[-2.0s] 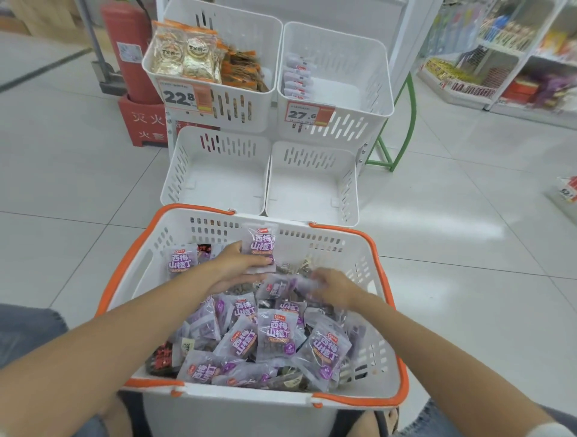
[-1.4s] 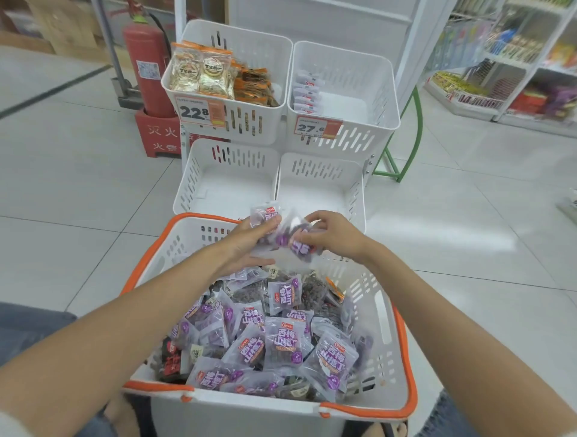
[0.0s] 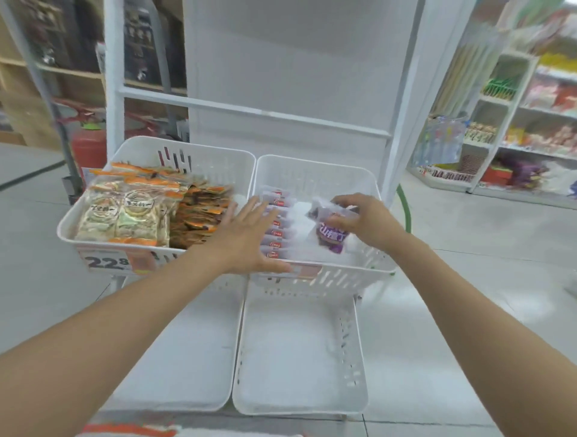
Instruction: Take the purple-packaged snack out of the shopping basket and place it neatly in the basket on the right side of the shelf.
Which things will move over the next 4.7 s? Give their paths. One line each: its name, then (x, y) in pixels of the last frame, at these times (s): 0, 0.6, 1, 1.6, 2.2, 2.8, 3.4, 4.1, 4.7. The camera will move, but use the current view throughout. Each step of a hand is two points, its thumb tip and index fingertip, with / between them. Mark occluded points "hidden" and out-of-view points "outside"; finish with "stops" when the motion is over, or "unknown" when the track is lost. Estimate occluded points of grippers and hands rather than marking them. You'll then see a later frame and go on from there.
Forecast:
purple snack packets: (330, 227) (297, 254) hidden hidden hidden hidden hidden (308, 257) (308, 257)
purple snack packets: hidden hidden hidden outside outside outside outside (336, 204) (308, 236)
left hand: (293, 267)/(278, 204) (292, 267)/(279, 212) (288, 285)/(280, 243) outside outside outside outside (302, 257)/(284, 199) (301, 258)/(287, 198)
right hand: (324, 223)/(328, 210) (298, 254)/(298, 250) (302, 258)/(308, 235) outside outside outside outside/(231, 421) (330, 222)/(337, 191) (301, 237)/(301, 220)

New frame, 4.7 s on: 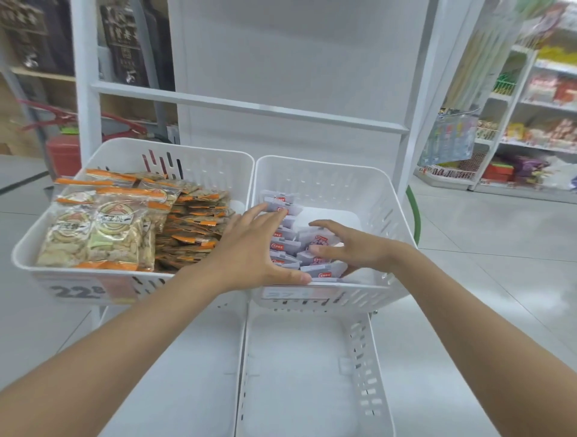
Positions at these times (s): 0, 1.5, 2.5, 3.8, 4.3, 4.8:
purple snack packets: (319, 248) (315, 259) (315, 259) (315, 259) (315, 259) hidden
purple snack packets: hidden outside outside (310, 225) (310, 250) hidden
left hand: (313, 276)/(293, 204) outside outside (301, 244)/(278, 187) (277, 344)/(268, 323) outside
right hand: (310, 248)/(308, 228) outside outside (300, 225)/(298, 215) (300, 346)/(300, 320) outside

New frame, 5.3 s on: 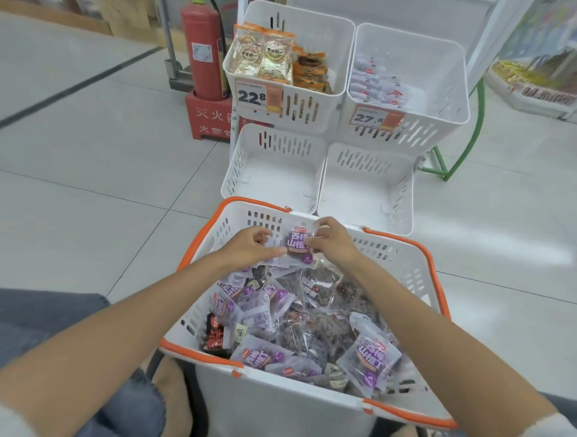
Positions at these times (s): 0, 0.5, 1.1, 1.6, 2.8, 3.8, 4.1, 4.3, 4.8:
purple snack packets: (298, 243) (243, 239) (304, 212) (382, 111) (391, 83) hidden hidden hidden hidden
purple snack packets: hidden hidden hidden hidden hidden (287, 234) (246, 217) (230, 219) (294, 204)
left hand: (285, 250)/(274, 235) (252, 245)/(242, 234) (320, 231)/(315, 223) (389, 136)/(368, 69) (364, 89)/(358, 63) (252, 238)/(251, 229) (255, 224)/(252, 221) (240, 223)/(237, 218) (304, 222)/(309, 210)
right hand: (305, 244)/(311, 231) (283, 297)/(289, 301) (315, 217)/(314, 215) (384, 119)/(380, 102) (385, 84)/(390, 67) (295, 231)/(295, 241) (282, 224)/(279, 221) (283, 248)/(289, 230) (297, 201)/(298, 196)

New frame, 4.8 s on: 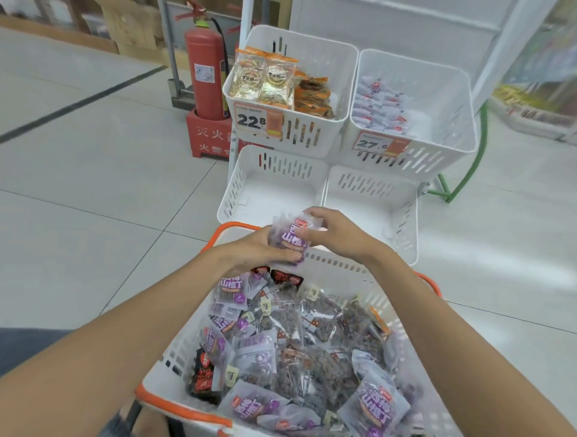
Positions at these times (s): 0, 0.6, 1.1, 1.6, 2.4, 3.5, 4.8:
purple snack packets: (292, 236) (446, 82) (435, 96) (411, 57) (388, 91) (391, 87) (395, 86)
left hand: (302, 257)/(308, 243) (374, 101)/(382, 75) (369, 73)/(378, 75) (384, 58)/(395, 27) (375, 66)/(378, 61) (370, 74)/(379, 61) (267, 347)/(267, 299)
right hand: (296, 233)/(296, 227) (436, 91)/(447, 77) (430, 101)/(438, 92) (407, 63)/(419, 47) (394, 86)/(393, 80) (399, 90)/(406, 72) (268, 291)/(267, 308)

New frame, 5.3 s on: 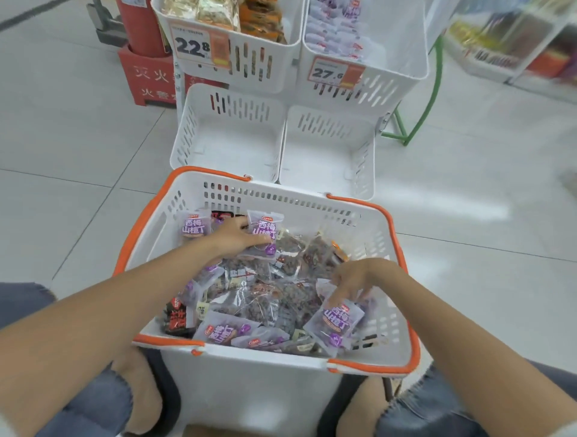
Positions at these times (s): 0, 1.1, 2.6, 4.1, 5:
purple snack packets: (263, 233) (410, 29) hidden hidden hidden
purple snack packets: (224, 331) (224, 331) (224, 331) (237, 238) (272, 214)
left hand: (278, 239)/(264, 230) (368, 71)/(368, 34) (206, 261)/(205, 254) (248, 247)/(238, 239) (288, 230)/(277, 220)
right hand: (326, 306)/(338, 296) (408, 42)/(417, 31) (240, 309)/(246, 302) (251, 290)/(251, 278) (286, 200)/(285, 191)

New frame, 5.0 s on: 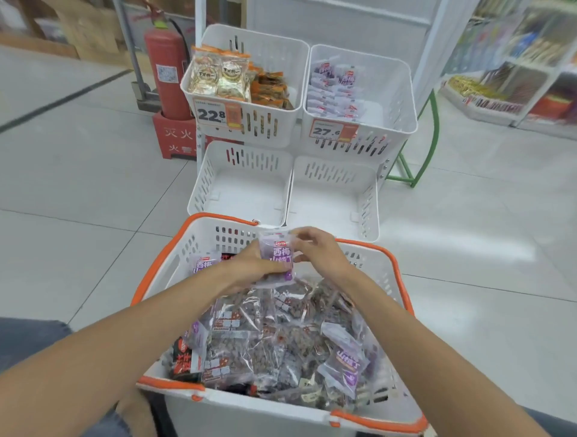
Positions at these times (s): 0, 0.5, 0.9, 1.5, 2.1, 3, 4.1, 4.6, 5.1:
purple snack packets: (276, 258) (389, 82) (376, 116) stops
purple snack packets: (345, 360) (345, 360) (345, 360) (345, 360) (345, 360) (345, 360) (294, 300) (314, 268) (315, 242)
left hand: (291, 274)/(282, 263) (372, 125)/(358, 61) (339, 105)/(333, 84) (320, 98)/(311, 75) (317, 106)/(309, 71) (264, 256)/(262, 246) (297, 299)/(293, 283) (293, 266)/(289, 266) (312, 234)/(309, 238)
right hand: (289, 245)/(289, 236) (388, 97)/(397, 79) (366, 125)/(370, 122) (335, 67)/(333, 53) (325, 76)/(321, 78) (305, 281)/(304, 266) (324, 361)/(333, 330) (320, 269)/(337, 235) (322, 240)/(325, 219)

